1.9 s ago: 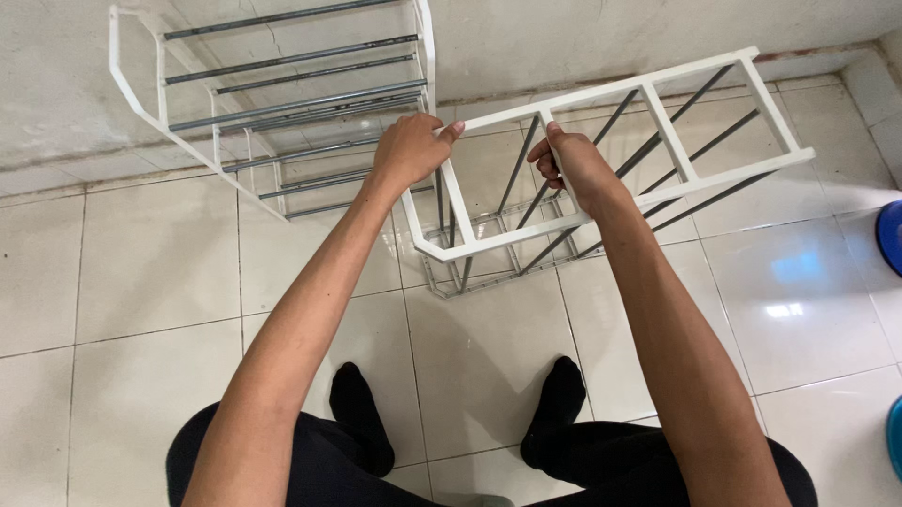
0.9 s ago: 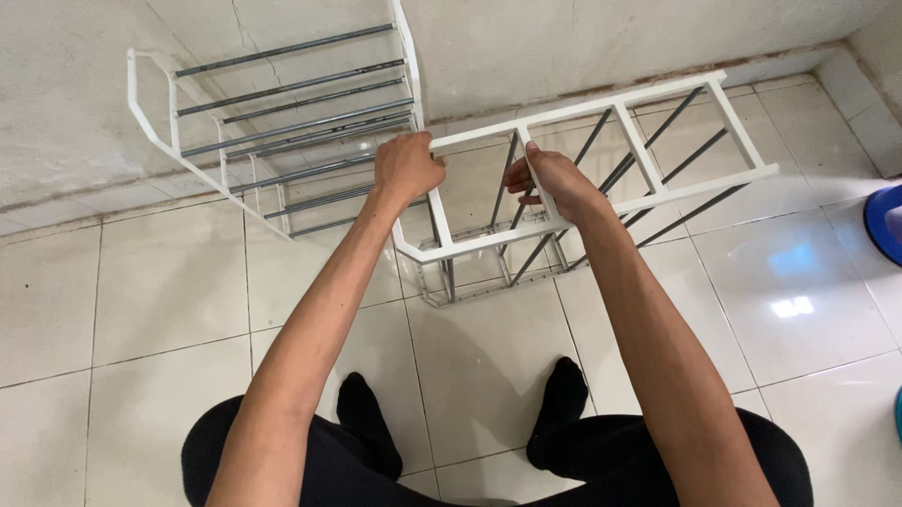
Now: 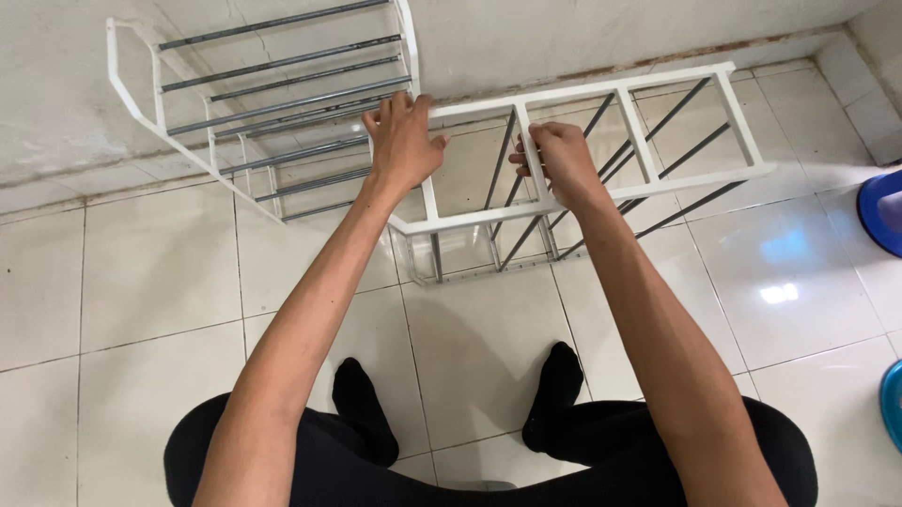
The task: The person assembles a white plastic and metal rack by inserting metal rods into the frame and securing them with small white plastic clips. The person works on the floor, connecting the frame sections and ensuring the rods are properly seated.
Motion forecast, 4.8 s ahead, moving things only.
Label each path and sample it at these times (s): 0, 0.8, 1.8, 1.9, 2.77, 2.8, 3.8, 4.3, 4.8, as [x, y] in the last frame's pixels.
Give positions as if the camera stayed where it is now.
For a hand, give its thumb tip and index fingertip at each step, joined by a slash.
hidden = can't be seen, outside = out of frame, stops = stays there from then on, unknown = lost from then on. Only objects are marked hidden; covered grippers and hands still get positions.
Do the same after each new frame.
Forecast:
white plastic rack with metal rods, partly assembled: [561, 176] [467, 169] [461, 165] [461, 166] [459, 168] [458, 168] [455, 173] stops
left hand: [444, 144]/[428, 103] [335, 162]/[344, 104] [445, 133]/[423, 86] [445, 134]/[424, 88] [460, 159]/[441, 104] [461, 159]/[441, 105] [420, 132]/[436, 164] [417, 141]/[434, 164] [429, 164]/[426, 166]
right hand: [536, 127]/[521, 136] [455, 142]/[439, 122] [530, 104]/[509, 136] [528, 107]/[508, 138] [517, 119]/[514, 144] [517, 119]/[513, 144] [518, 131]/[505, 155] [512, 128]/[502, 153] [509, 160]/[522, 176]

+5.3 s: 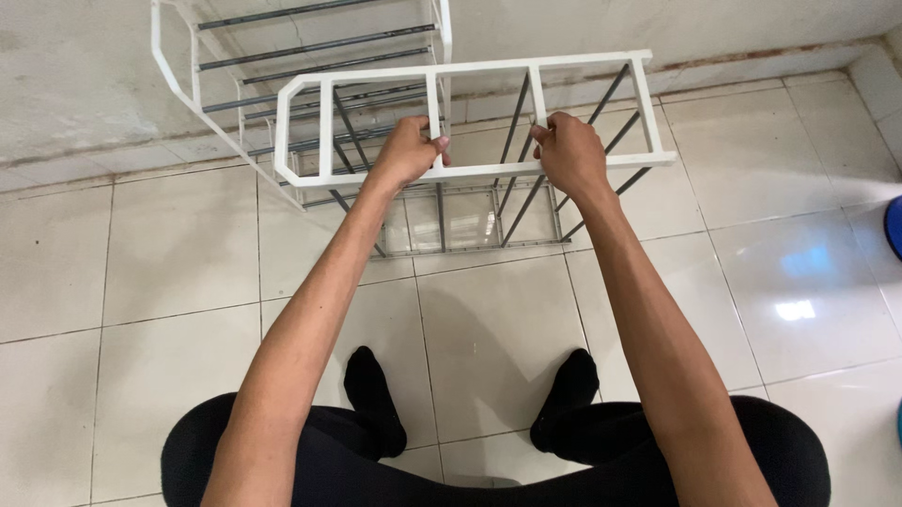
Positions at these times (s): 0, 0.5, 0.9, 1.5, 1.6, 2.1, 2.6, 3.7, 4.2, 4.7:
white plastic rack with metal rods, partly assembled: [468, 144] [462, 138] [459, 135] [422, 152] [419, 153] [419, 162] [419, 160] [426, 172] stops
left hand: [446, 141]/[444, 135] [445, 171]/[443, 168] [441, 167]/[439, 161] [470, 142]/[448, 100] [476, 134]/[458, 95] [532, 131]/[538, 93] [542, 128]/[537, 84] [541, 112]/[557, 87] [541, 112]/[559, 89] [519, 103]/[534, 75]
right hand: [541, 131]/[540, 136] [527, 155]/[547, 169] [527, 149]/[542, 172] [491, 169]/[500, 186] [493, 176]/[501, 190] [621, 117]/[617, 116] [599, 121]/[569, 149] [620, 81]/[601, 94] [610, 76]/[580, 100] [608, 86]/[607, 104]

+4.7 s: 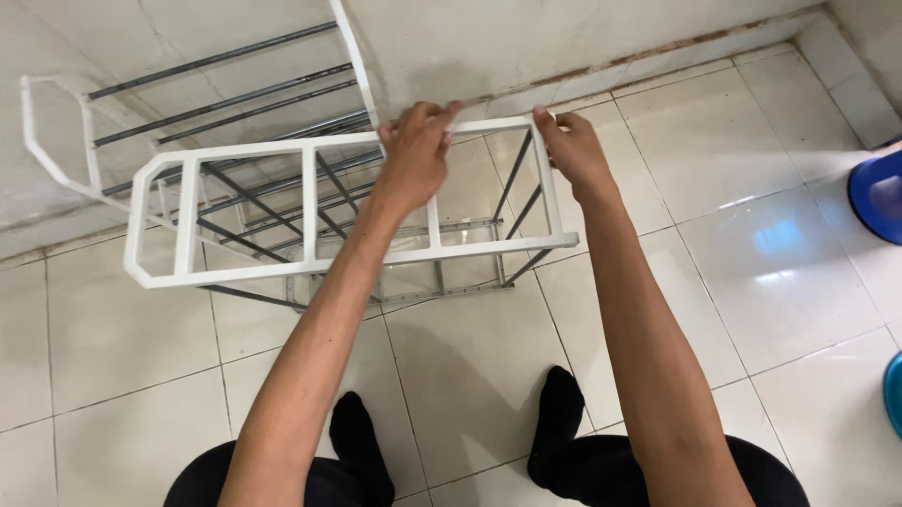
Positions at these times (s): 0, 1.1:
left hand: [449, 136]/[461, 106] [436, 122]/[427, 154]
right hand: [539, 106]/[544, 122] [461, 123]/[458, 135]

